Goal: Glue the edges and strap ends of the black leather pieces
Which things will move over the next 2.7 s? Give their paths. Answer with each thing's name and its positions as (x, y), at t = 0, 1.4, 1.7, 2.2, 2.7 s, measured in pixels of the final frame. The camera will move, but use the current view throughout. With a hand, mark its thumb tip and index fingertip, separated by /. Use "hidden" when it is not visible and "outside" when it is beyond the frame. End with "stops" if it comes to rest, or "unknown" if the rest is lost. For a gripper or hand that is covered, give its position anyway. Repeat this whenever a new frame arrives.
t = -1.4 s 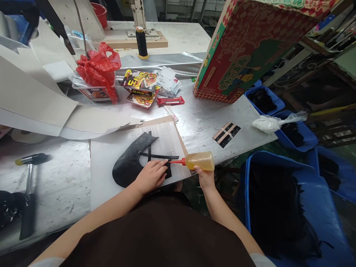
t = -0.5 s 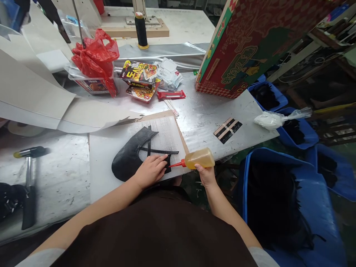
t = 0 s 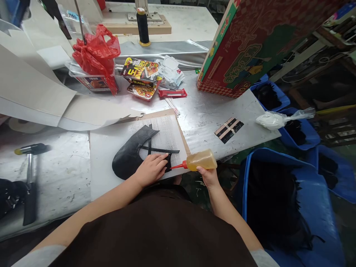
glue bottle with red nozzle: (200, 161) (168, 107) (159, 106) stops
black leather piece with straps: (133, 153) (132, 163) stops
left hand: (165, 166)/(167, 164) (142, 140)/(144, 139) stops
right hand: (196, 166)/(198, 157) (165, 112)/(167, 108) (156, 109)/(159, 107) stops

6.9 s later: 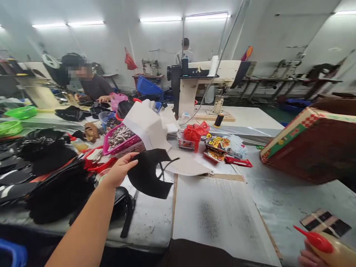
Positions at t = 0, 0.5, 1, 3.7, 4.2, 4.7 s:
glue bottle with red nozzle: hidden hidden outside (304, 176) hidden hidden
black leather piece with straps: (148, 173) (171, 173) (172, 175) hidden hidden hidden
left hand: (140, 161)/(140, 155) (163, 168)/(160, 166) (163, 171)/(165, 167) unknown

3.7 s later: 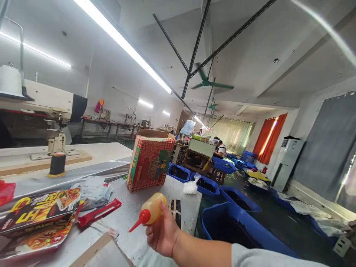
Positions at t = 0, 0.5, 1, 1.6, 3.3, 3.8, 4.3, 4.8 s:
glue bottle with red nozzle: (152, 208) (287, 250) outside outside outside outside outside outside
right hand: (160, 200)/(146, 213) (296, 250)/(275, 244) outside outside outside unknown

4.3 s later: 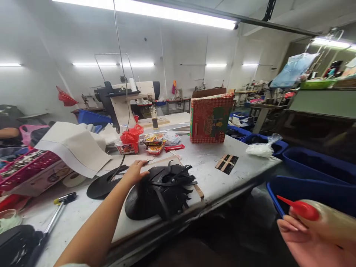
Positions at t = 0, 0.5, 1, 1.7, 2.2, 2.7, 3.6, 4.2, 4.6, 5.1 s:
glue bottle with red nozzle: (325, 223) (249, 188) (211, 162) (224, 165) (213, 164) (212, 164) (173, 159) (191, 156) (205, 165) (205, 172)
stack of black leather pieces: (159, 193) (164, 193) (162, 199) (159, 202) (159, 202) (160, 201) (159, 205) (160, 204) (159, 200) (159, 199)
left hand: (148, 172)/(148, 166) (162, 205)/(165, 193) (159, 197)/(162, 187) (167, 196)/(166, 190) (170, 196)/(169, 186) (166, 198)/(169, 190) (162, 190)/(165, 191) (166, 189)/(169, 184) (173, 186)/(173, 187) (171, 178)/(171, 183)
right hand: outside/(323, 214) (256, 191)/(245, 180) (216, 160)/(210, 158) (228, 164)/(223, 162) (218, 162)/(213, 160) (216, 163)/(211, 161) (173, 155)/(174, 156) (189, 158)/(191, 154) (203, 170)/(207, 159) (201, 178)/(202, 170)

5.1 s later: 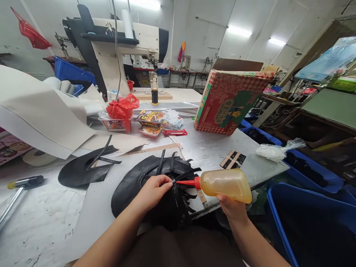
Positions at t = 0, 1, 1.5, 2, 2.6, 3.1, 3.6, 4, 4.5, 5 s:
glue bottle with red nozzle: (222, 184) (222, 185) (223, 187) (224, 189) (184, 137) (174, 144) (170, 130) (170, 132) (177, 134) (188, 136)
stack of black leather pieces: (150, 188) (150, 189) (151, 190) (153, 191) (157, 196) (151, 192) (155, 189) stops
left hand: (173, 183)/(172, 188) (174, 183)/(172, 188) (175, 183)/(173, 188) (174, 183)/(173, 188) (151, 168)/(143, 156) (144, 157)/(144, 159) (149, 160)/(148, 161) (149, 160)/(148, 161) (150, 159)/(148, 161) (149, 158)/(150, 158)

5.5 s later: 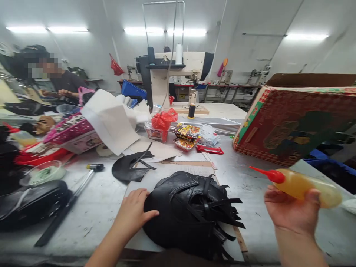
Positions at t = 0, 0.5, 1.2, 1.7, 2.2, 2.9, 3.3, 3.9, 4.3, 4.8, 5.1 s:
glue bottle with red nozzle: (305, 188) (314, 201) (331, 226) outside (303, 244) (298, 241) (293, 248) (292, 192) (260, 177) (274, 182) (318, 197)
stack of black leather pieces: (186, 212) (194, 216) (191, 206) (189, 201) (192, 200) (192, 201) (194, 202) (196, 207) (192, 201) (195, 202) (199, 204)
black leather piece with straps: hidden (115, 175) (115, 166) stops
left hand: (154, 211)/(150, 197) (96, 163)/(95, 157) (187, 221)/(191, 216) (208, 223)/(204, 221) (220, 202)/(219, 204) (222, 202)/(218, 203) (220, 200)/(217, 201) (207, 178)/(206, 175) (209, 178)/(205, 176) (211, 171)/(205, 169) (205, 168)/(200, 166)

